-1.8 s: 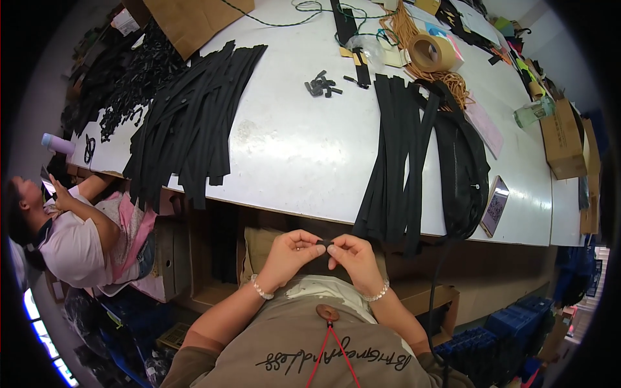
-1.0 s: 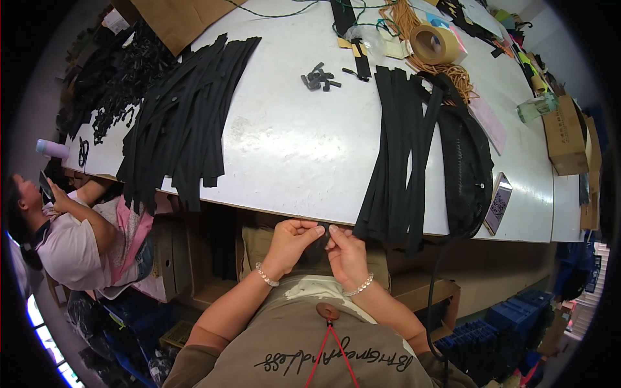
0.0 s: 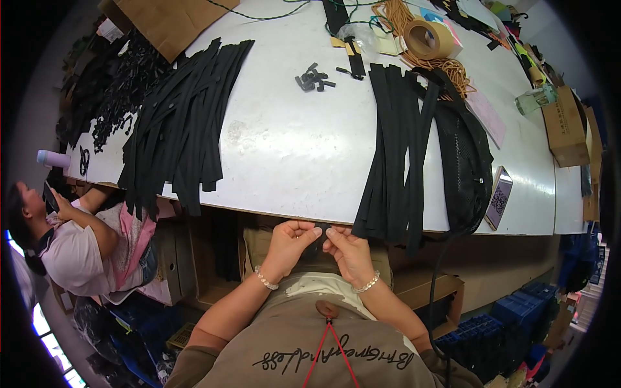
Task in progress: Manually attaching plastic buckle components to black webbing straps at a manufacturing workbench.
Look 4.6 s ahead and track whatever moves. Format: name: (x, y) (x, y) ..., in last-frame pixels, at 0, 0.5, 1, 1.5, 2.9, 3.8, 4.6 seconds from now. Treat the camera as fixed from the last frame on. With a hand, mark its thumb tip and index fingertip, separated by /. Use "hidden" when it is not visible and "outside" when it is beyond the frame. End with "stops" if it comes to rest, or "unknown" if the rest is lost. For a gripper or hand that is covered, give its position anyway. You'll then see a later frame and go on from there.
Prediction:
small black plastic buckle piece: (324, 230) (325, 231) (323, 244) (329, 256) (328, 234) (327, 252) (323, 238)
left hand: (318, 232)/(317, 229) (319, 232)/(318, 230) (316, 245)/(313, 240) (320, 260)/(320, 259) (322, 235)/(323, 232) (319, 255)/(318, 253) (317, 240)/(316, 237)
right hand: (332, 233)/(332, 231) (331, 228)/(333, 225) (330, 245)/(330, 239) (335, 258)/(337, 254) (335, 232)/(342, 232) (332, 255)/(336, 249) (330, 241)/(329, 238)

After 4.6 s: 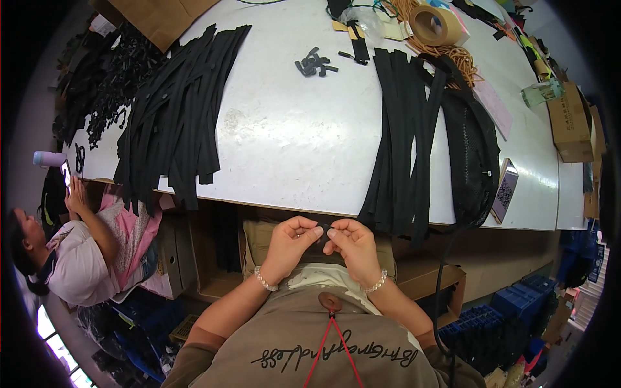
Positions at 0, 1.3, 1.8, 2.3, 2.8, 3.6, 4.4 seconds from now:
left hand: (319, 232)/(318, 229) (321, 243)/(318, 239) (321, 233)/(319, 230) (323, 225)/(324, 222) (321, 233)/(320, 227) (322, 221)/(325, 219) (322, 219)/(325, 218)
right hand: (332, 232)/(331, 230) (336, 238)/(335, 232) (336, 232)/(335, 229) (336, 223)/(340, 218) (336, 231)/(336, 227) (336, 223)/(338, 221) (338, 222)/(340, 220)

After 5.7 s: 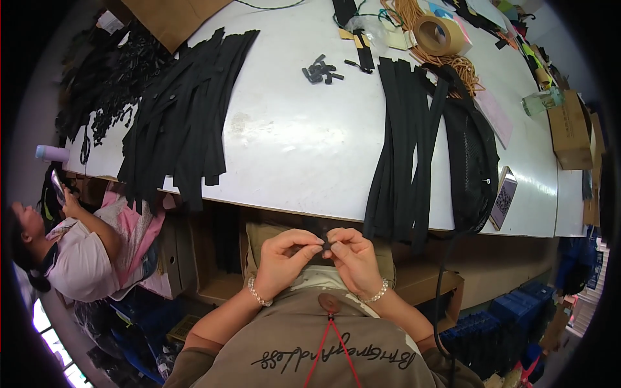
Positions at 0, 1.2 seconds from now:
black webbing strap: (323, 236) (322, 218)
small black plastic buckle piece: (326, 246) (324, 219)
left hand: (317, 248)/(317, 243) (324, 194)/(322, 198)
right hand: (336, 245)/(335, 240) (325, 209)/(315, 207)

